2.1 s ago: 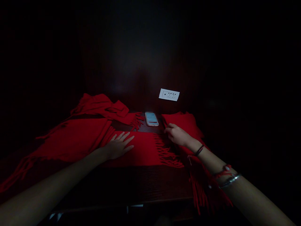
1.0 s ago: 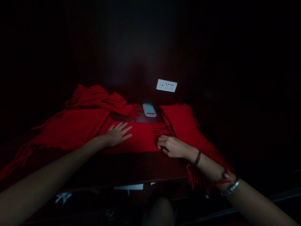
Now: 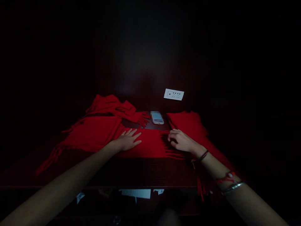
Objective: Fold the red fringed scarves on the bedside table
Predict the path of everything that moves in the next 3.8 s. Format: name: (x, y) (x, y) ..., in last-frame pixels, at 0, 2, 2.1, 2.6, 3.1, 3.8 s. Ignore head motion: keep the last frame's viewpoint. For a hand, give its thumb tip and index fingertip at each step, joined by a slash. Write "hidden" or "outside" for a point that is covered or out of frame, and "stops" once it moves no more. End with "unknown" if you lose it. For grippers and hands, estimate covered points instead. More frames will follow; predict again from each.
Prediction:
red fringed scarf: (111, 136) (122, 136) (122, 137) (127, 136) (127, 139) (114, 134)
left hand: (141, 142)/(141, 133) (117, 128)/(115, 122) (117, 127)/(114, 121) (101, 122)/(97, 120) (82, 126)/(81, 122) (135, 149)/(142, 135)
right hand: (173, 143)/(170, 144) (135, 139)/(141, 127) (137, 140)/(137, 129) (171, 121)/(170, 117) (181, 127)/(181, 123) (168, 118)/(168, 111)

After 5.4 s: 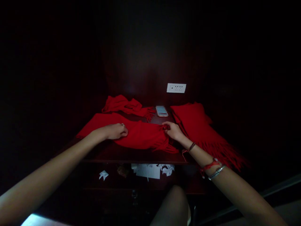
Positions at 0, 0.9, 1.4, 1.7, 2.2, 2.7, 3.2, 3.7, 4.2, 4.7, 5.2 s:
red fringed scarf: (129, 133) (128, 130) (129, 134) (131, 134) (132, 127) (129, 134) (130, 134) (130, 134) (126, 125) stops
left hand: (128, 134)/(126, 137) (141, 114)/(142, 116) (142, 121)/(141, 123) (146, 123)/(147, 122) (143, 112)/(142, 114) (145, 122)/(145, 124) (147, 121)/(147, 123) (149, 122)/(148, 122) (149, 121)/(149, 122) (149, 123)/(148, 124) (148, 126)/(147, 126)
right hand: (166, 131)/(161, 126) (160, 125)/(159, 125) (168, 122)/(166, 123) (155, 124)/(157, 118) (159, 116)/(158, 116) (165, 125)/(163, 126) (169, 124)/(168, 124) (170, 124)/(168, 124) (158, 123)/(157, 123) stops

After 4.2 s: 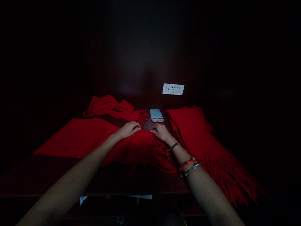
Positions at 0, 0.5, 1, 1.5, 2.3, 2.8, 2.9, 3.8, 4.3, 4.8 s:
red fringed scarf: (111, 134) (108, 134) (108, 134) (106, 133) (108, 135) (109, 135) (109, 135) (102, 136) stops
left hand: (140, 129)/(140, 130) (141, 131)/(139, 132) (139, 136)/(137, 135) (136, 133)/(134, 133) (141, 131)/(143, 129) (138, 135)/(145, 137) (139, 137)/(146, 136) (138, 146)/(144, 134) stops
right hand: (152, 131)/(151, 130) (153, 133)/(152, 133) (151, 133)/(150, 133) (151, 130)/(148, 129) (153, 131)/(149, 127) (154, 131)/(152, 131) (155, 129)/(152, 128) (165, 138)/(160, 139) (177, 145)/(172, 149) (156, 138)/(152, 140)

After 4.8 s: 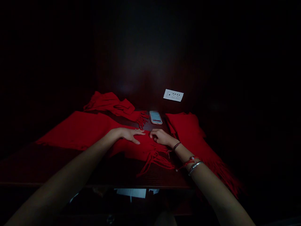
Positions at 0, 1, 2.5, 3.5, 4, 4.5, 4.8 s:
red fringed scarf: (104, 131) (104, 132) (109, 134) stops
left hand: (139, 145)/(145, 134) (139, 145)/(145, 135) (140, 156)/(145, 153) (147, 152)/(146, 151) (145, 151)/(144, 152) (139, 150)/(139, 151) (140, 156)/(139, 157)
right hand: (156, 138)/(152, 140) (171, 140)/(167, 140) (163, 158)/(159, 161) (157, 154)/(155, 152) (157, 151)/(156, 151) (161, 152)/(159, 152) (160, 157)/(159, 157)

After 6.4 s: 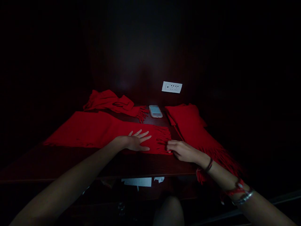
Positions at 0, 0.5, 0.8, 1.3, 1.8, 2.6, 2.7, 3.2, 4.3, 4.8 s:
right hand: (176, 151)/(171, 155) (159, 141)/(156, 141) (158, 140)/(154, 140) (158, 139)/(156, 138) (157, 138)/(154, 133) (160, 135)/(159, 136) (162, 133)/(161, 135) (160, 142)/(160, 142) (159, 150)/(156, 149) (160, 143)/(159, 143)

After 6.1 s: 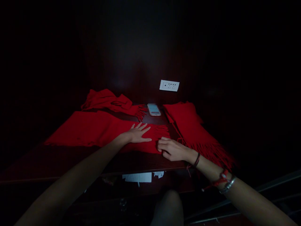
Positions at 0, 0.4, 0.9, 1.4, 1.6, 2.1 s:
right hand: (165, 152)/(162, 154) (174, 141)/(171, 140) (160, 147)/(154, 145) (155, 144)/(153, 142) (153, 142)/(150, 142) (164, 115)/(157, 115)

